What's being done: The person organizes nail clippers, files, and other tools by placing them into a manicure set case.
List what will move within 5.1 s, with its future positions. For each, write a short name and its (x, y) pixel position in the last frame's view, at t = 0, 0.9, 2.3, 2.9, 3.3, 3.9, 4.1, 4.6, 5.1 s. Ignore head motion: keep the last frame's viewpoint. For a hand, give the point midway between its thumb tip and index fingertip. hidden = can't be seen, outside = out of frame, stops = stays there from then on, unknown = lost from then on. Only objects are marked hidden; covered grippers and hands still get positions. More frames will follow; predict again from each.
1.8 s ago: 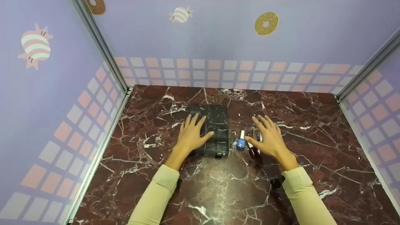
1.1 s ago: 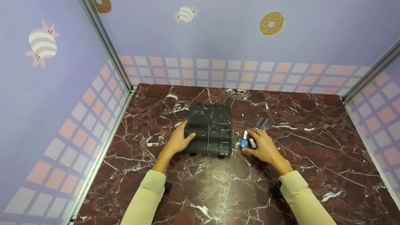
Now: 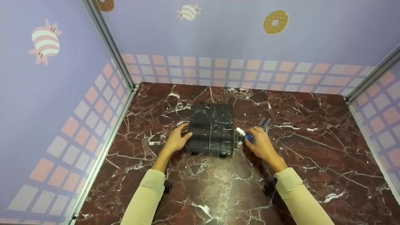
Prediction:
blue nail polish bottle: (247, 136) (224, 141) (222, 148) stops
dark red nail polish bottle: (257, 148) (257, 148) (257, 148) (258, 147) (257, 148) (252, 150) (252, 149) (248, 143) (239, 139)
right hand: (242, 134) (220, 139) (240, 137) (253, 143) (251, 145) (247, 148) (246, 147) (243, 141) (234, 136)

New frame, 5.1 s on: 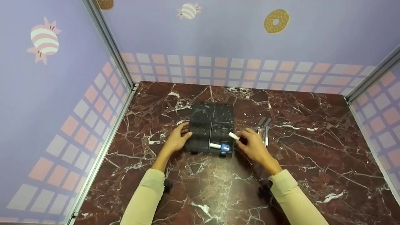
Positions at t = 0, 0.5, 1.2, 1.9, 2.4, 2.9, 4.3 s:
dark red nail polish bottle: (239, 139) (224, 139) (220, 142) stops
right hand: (234, 136) (218, 136) (216, 138) (243, 135) (256, 139) (264, 138) (267, 134)

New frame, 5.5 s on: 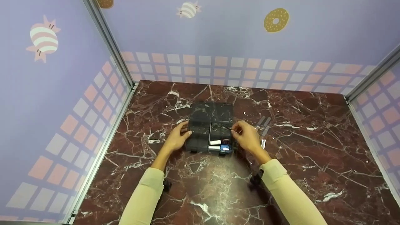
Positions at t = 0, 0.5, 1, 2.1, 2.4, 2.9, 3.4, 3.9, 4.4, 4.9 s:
black plastic compartment case: (211, 128) (211, 128) (211, 128) (211, 128) (214, 128) (216, 128) (219, 128) stops
silver nail clipper: (263, 144) (263, 144) (263, 144) (264, 143) (264, 143) (264, 143) (265, 143) (261, 135) (240, 129) (224, 125)
left hand: (188, 124) (188, 124) (188, 124) (188, 124) (191, 123) (193, 123) (197, 124) stops
right hand: (230, 128) (224, 128) (224, 129) (259, 138) (260, 140) (263, 142) (264, 141) (261, 134) (238, 128) (223, 124)

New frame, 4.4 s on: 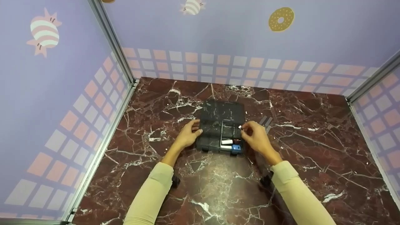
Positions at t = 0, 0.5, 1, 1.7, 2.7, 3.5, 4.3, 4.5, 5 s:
silver nail clipper: (242, 128) (226, 124) (214, 124) (210, 127) (210, 126) (211, 130) stops
right hand: (240, 128) (225, 123) (212, 123) (208, 126) (208, 125) (221, 123) (255, 126) (256, 129) (254, 131)

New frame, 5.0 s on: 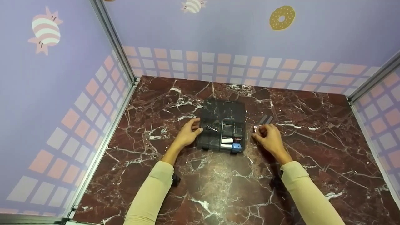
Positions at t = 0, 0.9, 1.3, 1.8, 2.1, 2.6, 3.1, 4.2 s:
copper nail clipper: (257, 131) (257, 124) (240, 124) (226, 127) (221, 129) (217, 133) (216, 134) (208, 134)
right hand: (254, 130) (254, 123) (238, 123) (224, 125) (219, 127) (214, 131) (214, 132) (207, 132)

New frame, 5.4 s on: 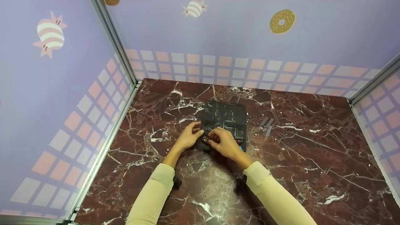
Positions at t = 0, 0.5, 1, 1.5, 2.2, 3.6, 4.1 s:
flat gray nail file: (268, 131) (269, 131) (269, 131) (269, 131) (267, 137) (232, 129) (235, 133)
right hand: (207, 136) (236, 125) (262, 125) (267, 131) (271, 138) (236, 129) (247, 124)

